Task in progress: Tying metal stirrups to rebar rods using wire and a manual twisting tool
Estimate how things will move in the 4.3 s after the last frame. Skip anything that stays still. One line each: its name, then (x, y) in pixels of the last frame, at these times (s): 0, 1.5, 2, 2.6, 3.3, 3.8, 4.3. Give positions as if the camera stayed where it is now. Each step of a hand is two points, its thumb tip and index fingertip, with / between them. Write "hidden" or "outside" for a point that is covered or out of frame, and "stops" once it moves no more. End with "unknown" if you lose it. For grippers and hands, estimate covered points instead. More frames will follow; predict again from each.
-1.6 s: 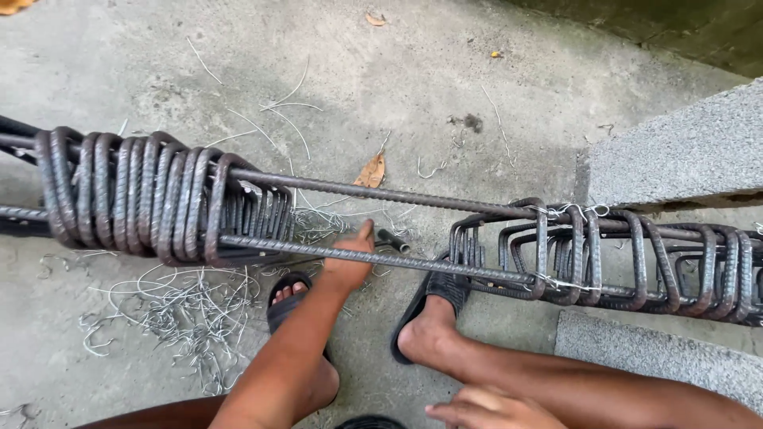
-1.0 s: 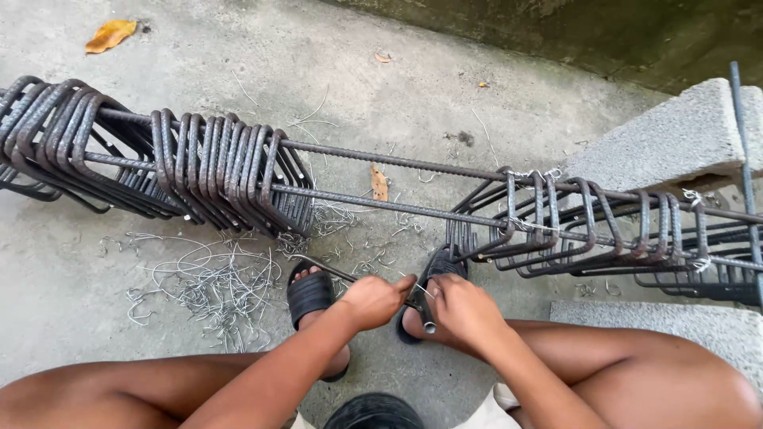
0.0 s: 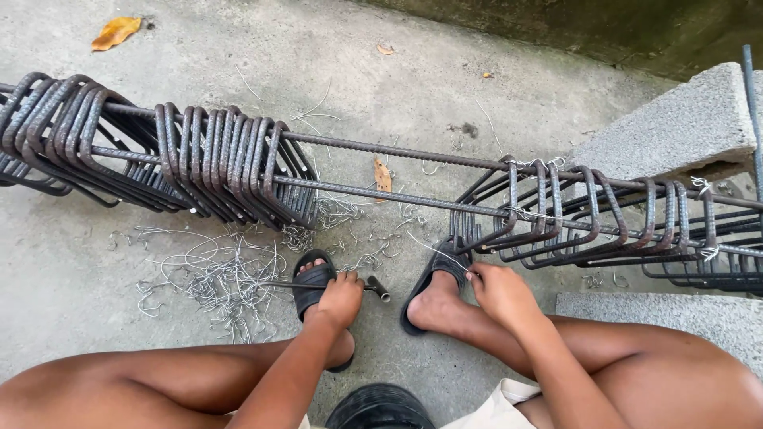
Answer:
T-shaped metal twisting tool: (334, 286) (357, 306) stops
short piece of tie wire: (439, 253) (464, 267) (466, 236) (411, 170) (406, 156) (447, 191) (464, 163)
left hand: (355, 289)/(357, 287) (451, 270)/(447, 273) (446, 234)/(438, 242) (403, 147)/(392, 176) (426, 161)/(441, 154) (451, 175)/(461, 177) (485, 174)/(508, 169)
right hand: (474, 278)/(470, 278) (494, 275)/(477, 276) (500, 237)/(493, 253) (424, 198)/(421, 213) (425, 189)/(425, 208) (454, 212)/(445, 226) (482, 199)/(477, 219)

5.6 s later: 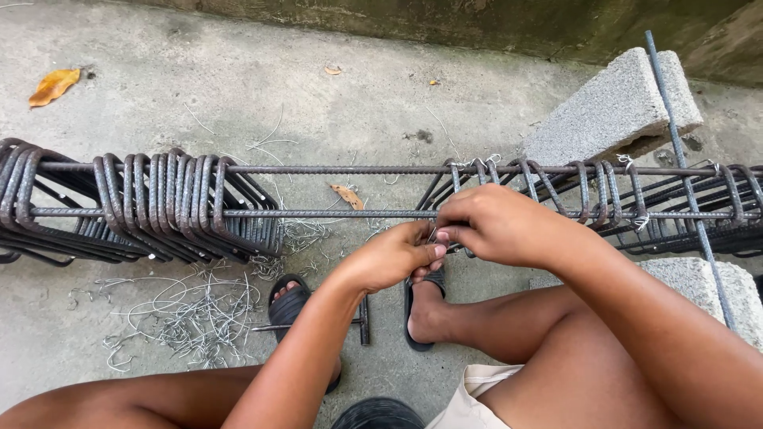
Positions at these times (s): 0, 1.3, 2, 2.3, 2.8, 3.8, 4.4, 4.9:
short piece of tie wire: (432, 235) (431, 257) (422, 258) (419, 274) (423, 251) (427, 268) (440, 284) (434, 287)
left hand: (441, 249)/(444, 245) (413, 261)/(419, 256) (424, 264)/(418, 282) (418, 284)/(411, 304) (417, 266)/(404, 275) (422, 278)/(420, 289) (438, 289)/(442, 313) (436, 291)/(443, 315)
right hand: (448, 233)/(449, 236) (444, 257)/(446, 239) (437, 267)/(437, 252) (432, 283)/(433, 269) (440, 250)/(433, 257) (446, 280)/(419, 245) (444, 287)/(456, 271) (442, 295)/(455, 284)

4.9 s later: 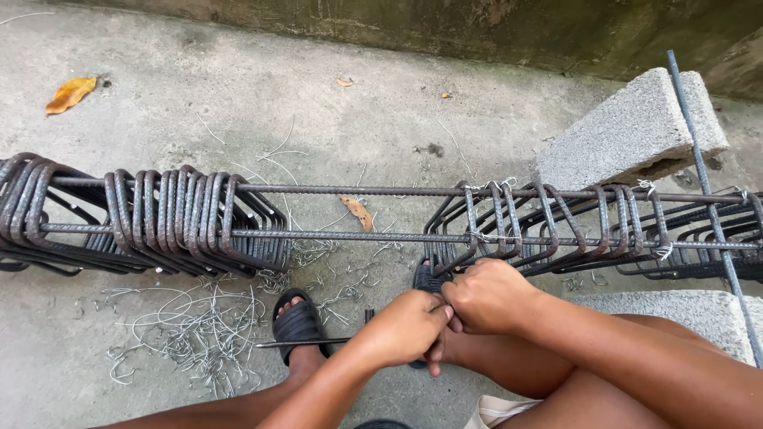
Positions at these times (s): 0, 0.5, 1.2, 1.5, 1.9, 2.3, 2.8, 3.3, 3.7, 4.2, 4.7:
short piece of tie wire: (444, 305) (452, 294) (441, 282) (444, 298) (436, 291) (440, 289) (444, 270) (435, 284) (429, 272) (471, 311) (470, 335)
left hand: (446, 312)/(453, 336) (447, 307)/(448, 325) (426, 295)/(423, 317) (437, 309)/(430, 328) (421, 304)/(425, 307) (429, 301)/(424, 311) (428, 285)/(418, 301) (421, 285)/(419, 310) (429, 278)/(433, 295) (475, 323)/(483, 335) (465, 357)/(469, 373)
right hand: (452, 312)/(466, 301) (460, 300)/(471, 292) (451, 281)/(460, 277) (452, 284)/(469, 303) (451, 290)/(467, 304) (456, 289)/(447, 280) (468, 263)/(461, 264) (449, 295)/(447, 274) (452, 280)/(434, 260) (452, 283)/(480, 283) (468, 315)/(477, 311)

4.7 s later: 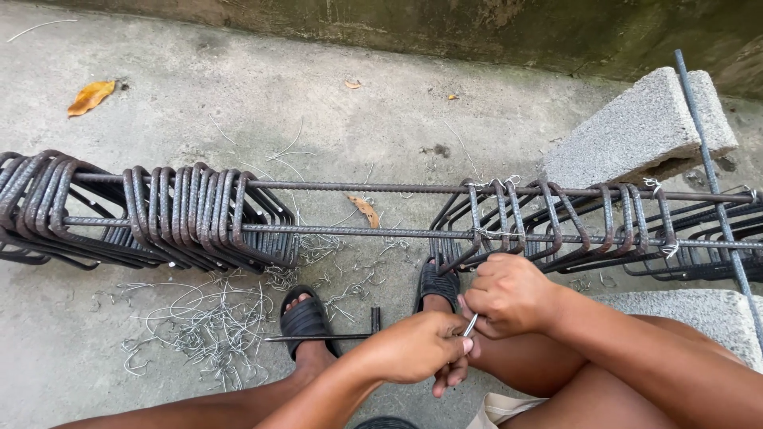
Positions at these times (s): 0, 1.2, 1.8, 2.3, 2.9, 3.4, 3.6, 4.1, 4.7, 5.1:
short piece of tie wire: (471, 325) (436, 276) (440, 281) (446, 294) (455, 289) (458, 307) (449, 301) (441, 273) (435, 256) (435, 259)
left hand: (465, 346)/(470, 362) (422, 286)/(423, 289) (426, 290)/(422, 299) (432, 298)/(431, 295) (439, 295)/(436, 297) (442, 312)/(437, 315) (438, 305)/(433, 308) (428, 283)/(427, 299) (425, 257)/(435, 274) (429, 259)/(440, 273)
right hand: (469, 307)/(478, 303) (450, 287)/(449, 272) (453, 283)/(463, 290) (451, 304)/(463, 296) (459, 298)/(471, 297) (461, 318)/(470, 322) (460, 316)/(469, 319) (454, 276)/(451, 276) (452, 264)/(454, 263) (456, 265)/(455, 263)

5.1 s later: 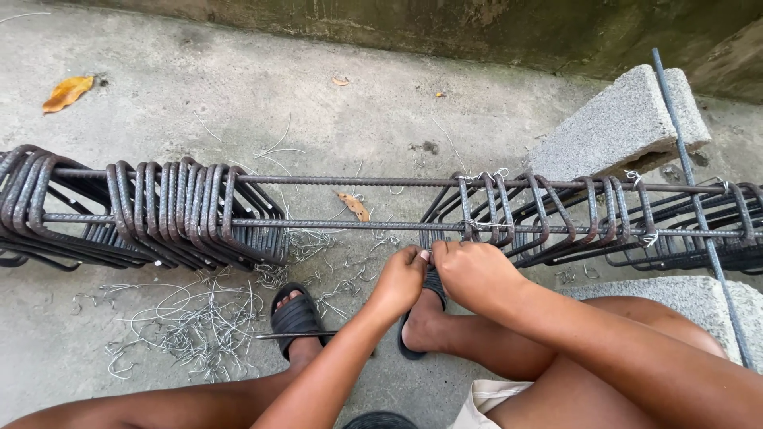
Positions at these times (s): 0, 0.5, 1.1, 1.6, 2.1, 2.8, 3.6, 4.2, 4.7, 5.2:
short piece of tie wire: (429, 256) (422, 245) (519, 203) (561, 206) (578, 214) (570, 216) (564, 221) (553, 216) stops
rectangular rebar stirrup: (247, 217) (247, 217) (263, 203) (242, 215) (255, 211) (337, 214) (379, 208) (412, 210) (422, 210) (423, 210)
left hand: (423, 256)/(433, 270) (422, 243)/(431, 247) (263, 229)/(273, 159) (198, 269)/(240, 172) (226, 264)/(262, 169) (299, 269)/(337, 175) (367, 262)/(391, 172) (407, 263)/(412, 177) (418, 255)/(417, 174) (417, 255)/(422, 174)
right hand: (450, 261)/(449, 260) (439, 256)/(439, 248) (547, 201)/(539, 194) (596, 199)/(577, 192) (613, 206)/(593, 201) (602, 212)/(585, 206) (595, 215)/(579, 210) (583, 212)/(571, 206) (579, 213)/(570, 209) (577, 211)/(568, 208)

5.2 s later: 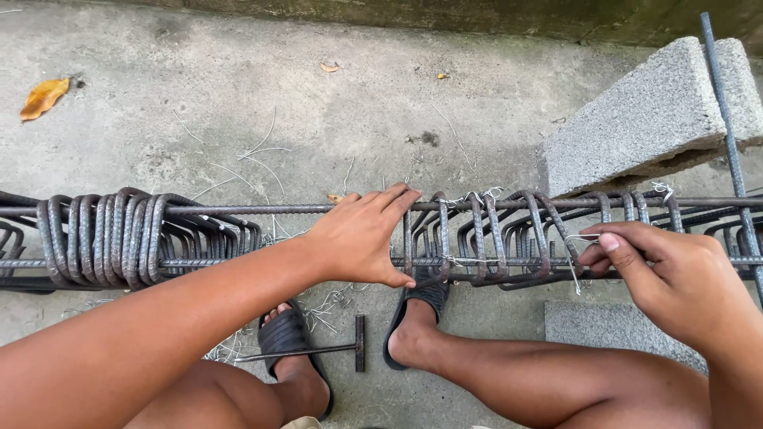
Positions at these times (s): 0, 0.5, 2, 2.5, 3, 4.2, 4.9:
short piece of tie wire: (569, 244) (561, 241) (460, 260) (444, 251) (433, 245) (418, 246) (418, 252)
rectangular rebar stirrup: (409, 238) (406, 235) (408, 249) (403, 248) (406, 249) (392, 240) (399, 238)
left hand: (407, 285)/(413, 187) (401, 289)/(414, 176) (385, 285)/(395, 276) (390, 278)/(402, 272) (395, 275)/(405, 273) (406, 256)/(408, 241) (408, 259)/(401, 227)
right hand: (607, 244)/(595, 237) (601, 244)/(589, 235) (484, 265)/(483, 258) (452, 248)/(451, 241) (444, 249)/(444, 240) (427, 276)/(431, 246) (430, 262)/(438, 254)

